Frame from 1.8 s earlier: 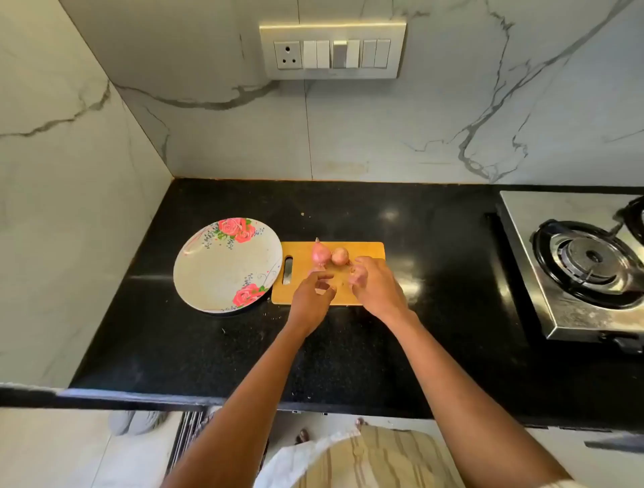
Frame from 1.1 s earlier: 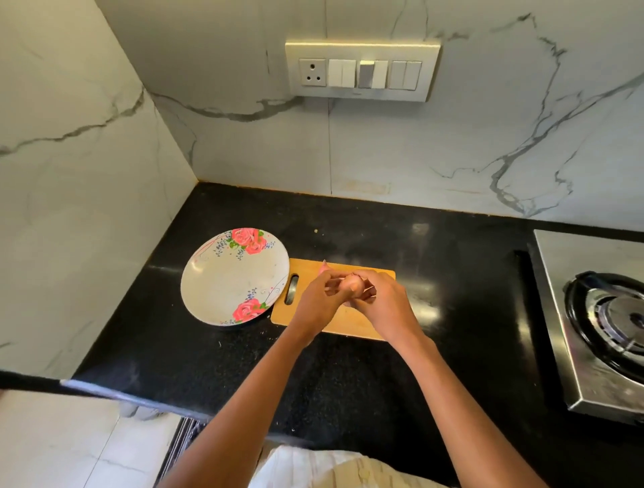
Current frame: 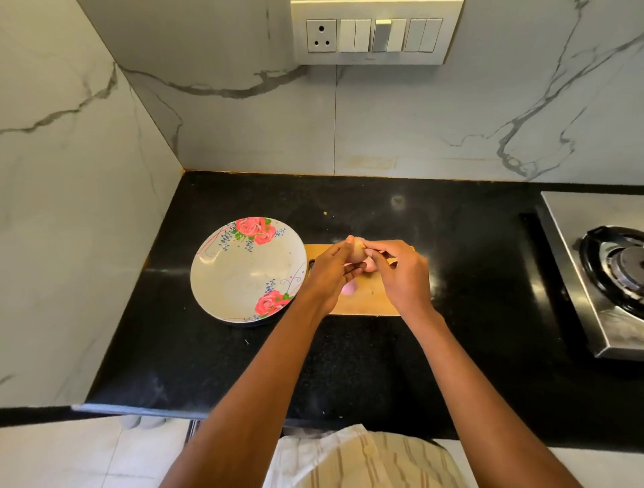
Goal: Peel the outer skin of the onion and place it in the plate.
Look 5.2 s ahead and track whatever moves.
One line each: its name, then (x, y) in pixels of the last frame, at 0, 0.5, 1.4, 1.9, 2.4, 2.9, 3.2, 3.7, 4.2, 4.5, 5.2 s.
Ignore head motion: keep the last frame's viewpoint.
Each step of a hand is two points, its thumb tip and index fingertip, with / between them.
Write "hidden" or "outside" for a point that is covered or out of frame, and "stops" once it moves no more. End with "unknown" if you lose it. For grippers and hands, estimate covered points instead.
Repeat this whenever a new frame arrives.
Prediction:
small pinkish-brown onion: (356, 251) (387, 252) (359, 261) (373, 250) (377, 250) (386, 246) (384, 243) (381, 249) (381, 252) (383, 247) (378, 250)
left hand: (351, 239)/(362, 245) (383, 240)/(398, 250) (354, 245)/(370, 257) (367, 235)/(368, 241) (372, 236)/(372, 245) (386, 230)/(379, 238) (379, 226)/(379, 234) (383, 229)/(381, 240) (382, 230)/(384, 245) (380, 227)/(388, 238) (376, 236)/(381, 236)
right hand: (373, 253)/(370, 243) (401, 252)/(401, 244) (371, 260)/(373, 255) (387, 250)/(384, 237) (392, 254)/(390, 241) (397, 252)/(399, 246) (399, 245)/(399, 241) (395, 253)/(394, 244) (394, 254)/(395, 250) (401, 244)/(400, 241) (393, 243)/(390, 245)

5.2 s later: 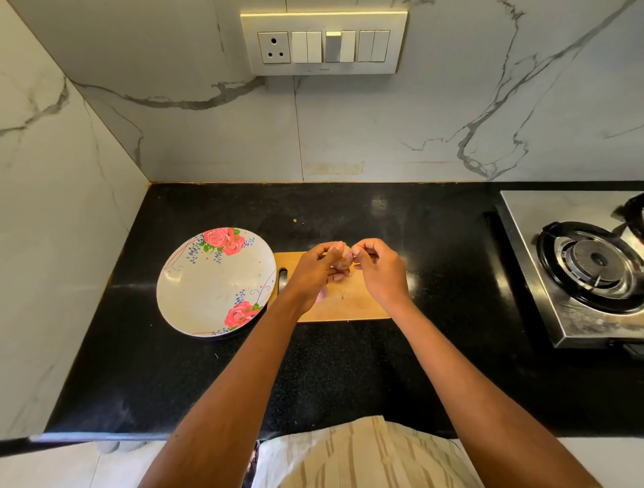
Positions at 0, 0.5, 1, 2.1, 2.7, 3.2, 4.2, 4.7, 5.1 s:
right hand: (357, 248)/(354, 250) (358, 278)/(354, 277) (352, 248)/(348, 239) (354, 248)/(354, 240) (352, 248)/(353, 243) (351, 250)/(351, 243) (349, 248)/(344, 237) (355, 248)/(348, 237) (351, 251)/(350, 237)

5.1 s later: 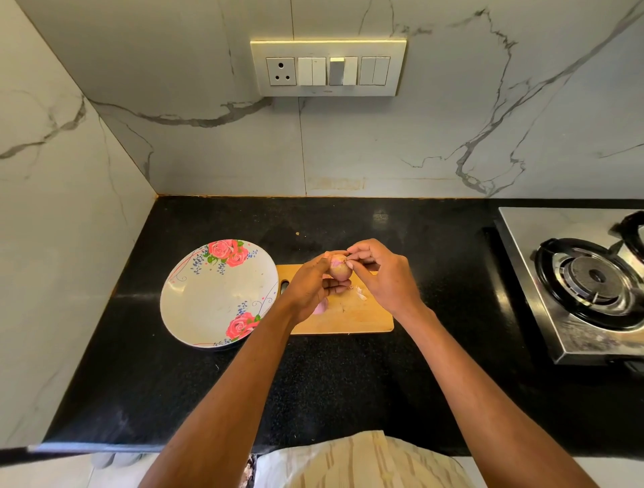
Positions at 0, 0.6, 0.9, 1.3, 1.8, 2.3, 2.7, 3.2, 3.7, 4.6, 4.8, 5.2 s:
left hand: (329, 255)/(345, 259) (335, 254)/(351, 256) (333, 253)/(341, 257) (332, 249)/(339, 254) (334, 252)/(340, 255) (337, 251)/(347, 260) (331, 250)/(342, 257) (339, 255)/(347, 248) (343, 254)/(350, 245) (340, 258)/(346, 251) stops
right hand: (351, 264)/(351, 251) (354, 262)/(360, 249) (363, 257)/(362, 248) (350, 264)/(349, 253) (355, 265)/(352, 259) (351, 268)/(350, 263) (361, 263)/(359, 261) (355, 266)/(354, 256) (356, 267)/(354, 253) (369, 261)/(367, 261) (370, 266)/(370, 261) (354, 266)/(353, 258)

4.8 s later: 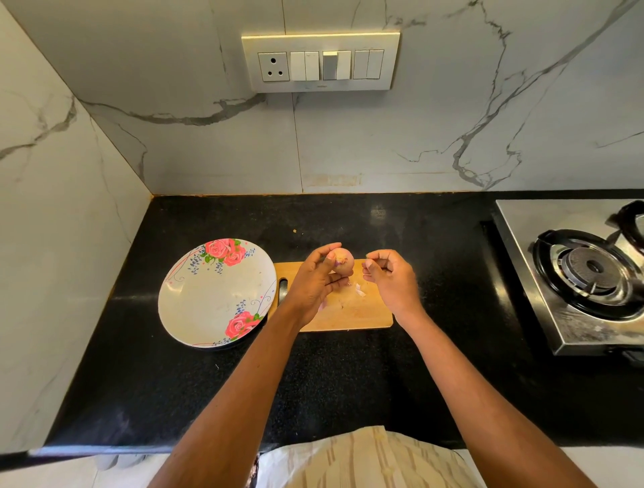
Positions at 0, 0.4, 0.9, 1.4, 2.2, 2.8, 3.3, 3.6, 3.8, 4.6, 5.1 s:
right hand: (368, 262)/(368, 257) (351, 262)/(350, 254) (358, 262)/(355, 256) (355, 262)/(353, 258) (353, 266)/(353, 263) (352, 265)/(353, 251) (360, 264)/(362, 256) (355, 264)/(352, 256) (353, 260)/(351, 253) (355, 264)/(359, 249) (359, 263)/(364, 254)

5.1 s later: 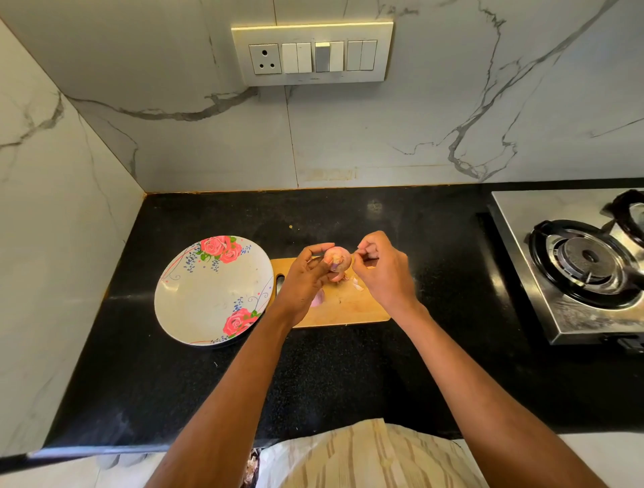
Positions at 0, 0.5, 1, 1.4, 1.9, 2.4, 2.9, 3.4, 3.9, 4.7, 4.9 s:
right hand: (356, 258)/(361, 249) (346, 257)/(345, 247) (350, 260)/(344, 252) (348, 253)/(345, 248) (350, 256)/(352, 245) (349, 259)/(360, 247) (352, 262)/(347, 254) (349, 254)/(348, 251) (346, 256)/(347, 251) (350, 255)/(351, 254) (355, 254)/(352, 246)

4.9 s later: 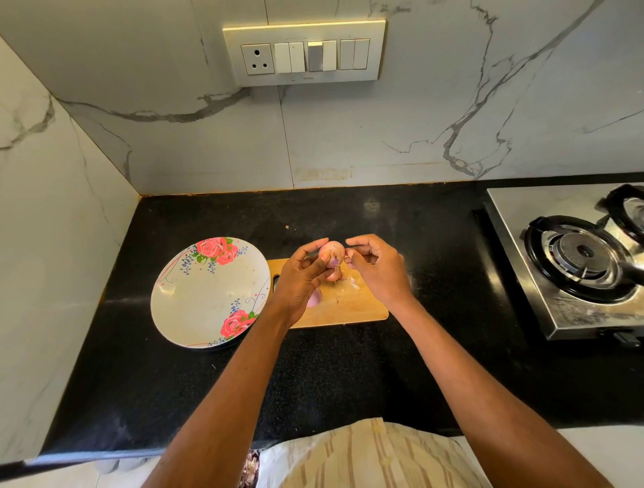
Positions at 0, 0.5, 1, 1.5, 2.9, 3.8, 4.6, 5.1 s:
right hand: (352, 253)/(348, 245) (345, 266)/(344, 254) (339, 263)/(340, 256) (339, 263)/(340, 254) (351, 257)/(347, 253) (342, 252)/(345, 244) (342, 254)/(344, 250) (342, 255)/(341, 244)

